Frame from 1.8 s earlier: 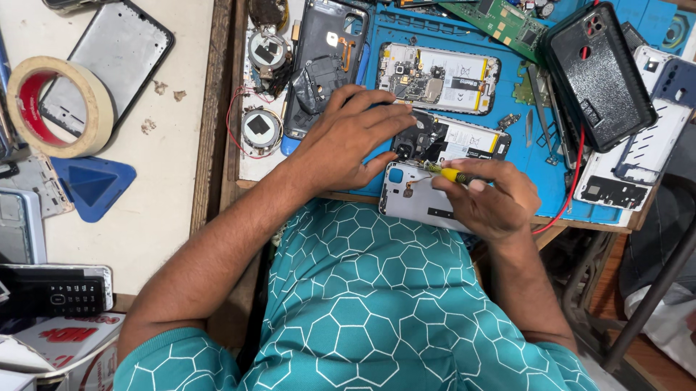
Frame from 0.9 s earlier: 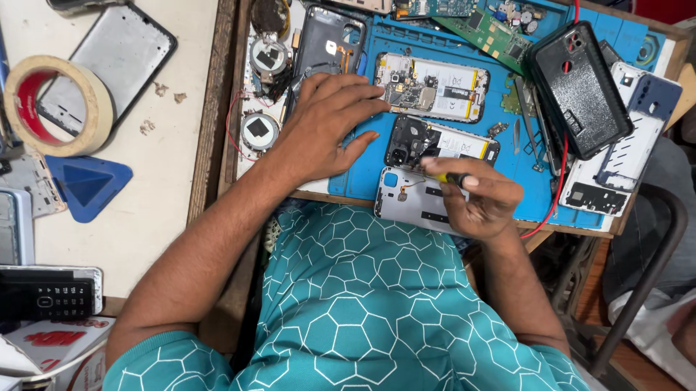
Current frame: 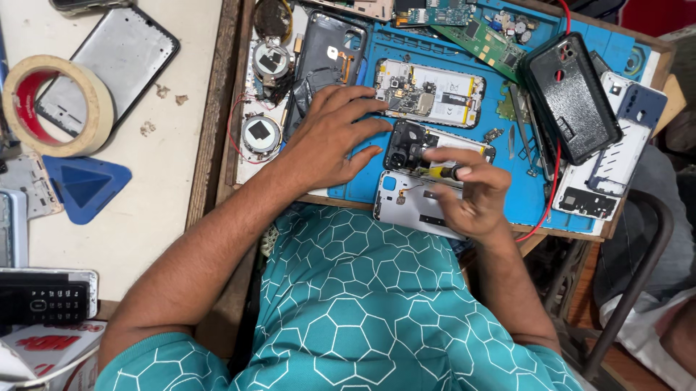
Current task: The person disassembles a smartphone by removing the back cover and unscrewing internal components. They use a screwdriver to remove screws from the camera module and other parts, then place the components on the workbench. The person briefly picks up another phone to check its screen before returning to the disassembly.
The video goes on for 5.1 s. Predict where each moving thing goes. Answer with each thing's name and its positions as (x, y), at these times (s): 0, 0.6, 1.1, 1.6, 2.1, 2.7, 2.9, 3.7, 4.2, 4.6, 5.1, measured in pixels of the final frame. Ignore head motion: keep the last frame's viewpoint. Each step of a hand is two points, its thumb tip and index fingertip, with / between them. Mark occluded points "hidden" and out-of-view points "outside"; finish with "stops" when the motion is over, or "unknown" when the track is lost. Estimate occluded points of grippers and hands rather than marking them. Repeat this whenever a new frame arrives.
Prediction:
yellow and black screwdriver: (440, 172) (451, 171) (461, 164) (471, 137) (460, 140) (457, 141) (468, 133) (462, 133) (453, 137) (450, 135) (468, 136)
left hand: (374, 153)/(386, 128) (384, 165)/(395, 143) (403, 174)/(403, 164) (375, 170)/(367, 161) (378, 164)/(373, 151) (372, 160)/(373, 145) (372, 158)/(372, 142) (371, 151)/(374, 136) (369, 133)/(372, 126) (364, 129)/(373, 122) (380, 145)/(382, 132)
right hand: (433, 189)/(464, 174) (448, 178)/(484, 166) (457, 177)/(507, 166) (465, 142)/(510, 136) (454, 148)/(493, 138) (434, 156)/(484, 144) (458, 141)/(501, 133) (449, 139)/(497, 124) (441, 148)/(483, 129) (451, 139)/(479, 122) (470, 144)/(509, 128)

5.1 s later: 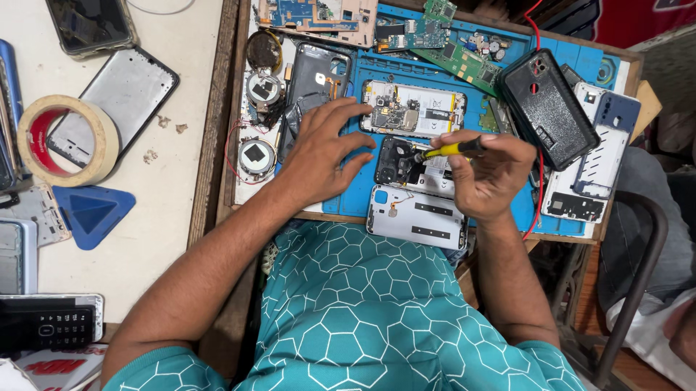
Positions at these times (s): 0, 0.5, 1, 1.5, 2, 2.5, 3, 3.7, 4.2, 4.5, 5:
yellow and black screwdriver: (449, 150) (457, 137) (452, 130) (437, 136) (443, 132) (443, 132) (434, 132) (443, 127) (441, 127) (443, 128) (428, 132)
left hand: (369, 162)/(371, 149) (373, 161)/(370, 154) (358, 160)/(358, 153) (359, 164)/(362, 150) (359, 167)/(363, 148) (435, 351)/(479, 297) unknown
right hand: (452, 157)/(486, 140) (459, 141)/(498, 129) (453, 134)/(485, 119) (434, 144)/(463, 127) (435, 132)/(471, 122) (436, 141)/(469, 123) (427, 143)/(457, 125) (435, 135)/(470, 114) (434, 135)/(469, 114) (434, 136)/(470, 115) (422, 144)/(446, 126)

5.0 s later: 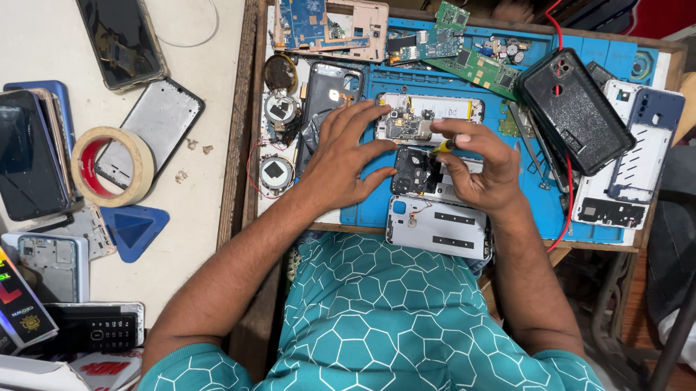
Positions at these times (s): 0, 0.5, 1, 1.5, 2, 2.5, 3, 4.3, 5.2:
yellow and black screwdriver: (446, 146) (451, 145) (468, 143) (454, 144) (436, 144) (416, 147) (416, 141) (416, 145) (432, 147)
left hand: (390, 176)/(392, 150) (390, 176)/(390, 150) (397, 177)/(397, 151) (387, 178)/(378, 169) (380, 168)/(375, 161) (379, 168)/(378, 155) (379, 168)/(388, 145) (378, 169)/(382, 152) (394, 171)/(392, 163)
right hand: (440, 157)/(464, 140) (443, 155)/(468, 137) (455, 151)/(500, 135) (443, 154)/(486, 133) (426, 152)/(461, 129) (412, 165)/(432, 140) (417, 150)/(434, 129) (420, 150)/(437, 128) (428, 161)/(465, 137)

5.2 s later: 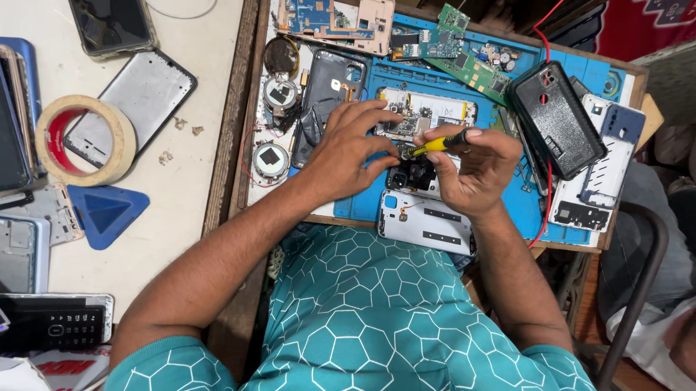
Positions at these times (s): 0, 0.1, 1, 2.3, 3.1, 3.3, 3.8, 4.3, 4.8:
yellow and black screwdriver: (436, 144) (437, 148) (418, 173) (456, 176) (463, 173) (462, 167) (448, 161) (453, 166) (456, 168)
left hand: (391, 167)/(390, 159) (384, 166)/(382, 159) (377, 167)/(366, 162) (388, 186)/(406, 137) (387, 191)/(405, 149) (387, 192)/(405, 149) (386, 193)/(406, 151) (386, 194)/(408, 149) (390, 195)/(413, 151)
right hand: (430, 158)/(470, 137) (430, 162)/(467, 141) (416, 183)/(443, 162) (428, 180)/(436, 156) (436, 173)/(440, 147) (431, 170)/(432, 142) (421, 164)/(430, 152) (426, 165)/(428, 153) (427, 169)/(428, 151)

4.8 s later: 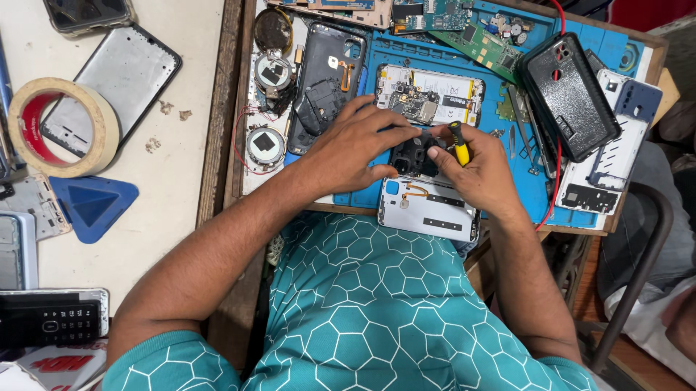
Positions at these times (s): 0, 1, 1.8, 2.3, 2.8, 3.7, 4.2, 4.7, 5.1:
yellow and black screwdriver: (461, 151) (455, 146) (452, 143) (477, 128) (439, 173) (424, 167) (421, 168) (464, 170) (514, 146)
black camera module cover plate: (414, 154) (414, 154) (412, 155) (415, 153) (414, 152) (411, 151) (412, 151) (418, 137) (382, 107)
left hand: (392, 179)/(417, 133) (398, 157)/(420, 131) (399, 153)/(423, 124) (403, 153)/(419, 126) (403, 153)/(416, 125) (404, 155)/(414, 125) (413, 135)/(415, 123) (403, 121)/(408, 107) (369, 93)/(374, 78)
right hand: (431, 152)/(432, 133) (429, 147)/(428, 133) (425, 142)/(427, 131) (474, 135)/(463, 128) (429, 186)/(479, 167) (420, 175)/(453, 165) (413, 177)/(445, 164) (451, 171)/(507, 173) (500, 146)/(567, 148)

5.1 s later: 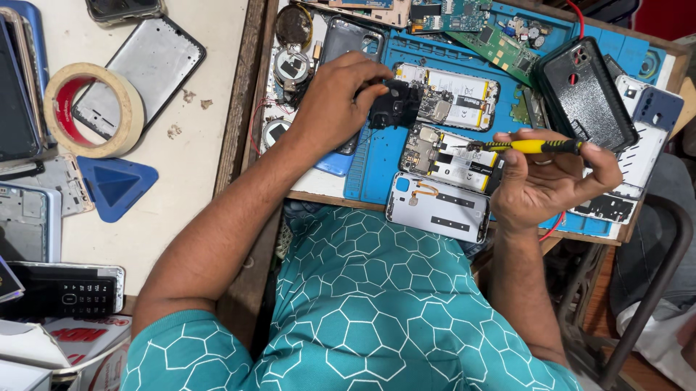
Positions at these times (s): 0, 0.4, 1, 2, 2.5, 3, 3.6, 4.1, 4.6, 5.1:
yellow and black screwdriver: (527, 146) (531, 147) (529, 151) (441, 179) (464, 172) (521, 156) (511, 171) stops
black inner cover plate with film: (332, 101) (332, 101) (332, 101) (332, 101) (332, 101) (332, 101) (332, 101) (337, 102) (333, 115) (325, 112)
left hand: (383, 89)/(389, 75) (404, 116)/(407, 100) (406, 148)/(403, 138) (385, 144)/(393, 109) (372, 129)/(379, 88) (369, 133)/(375, 96) (330, 98)/(334, 62) (333, 121)/(337, 76) (330, 130)/(337, 87) (331, 125)/(326, 105)
right hand: (513, 146)/(581, 149) (515, 147)/(579, 153) (514, 151)/(556, 135) (441, 185)/(431, 159) (468, 177)/(457, 149) (512, 162)/(510, 146) (482, 175)/(494, 148) (483, 173)/(495, 147) (477, 175)/(491, 146) (476, 175)/(490, 147)

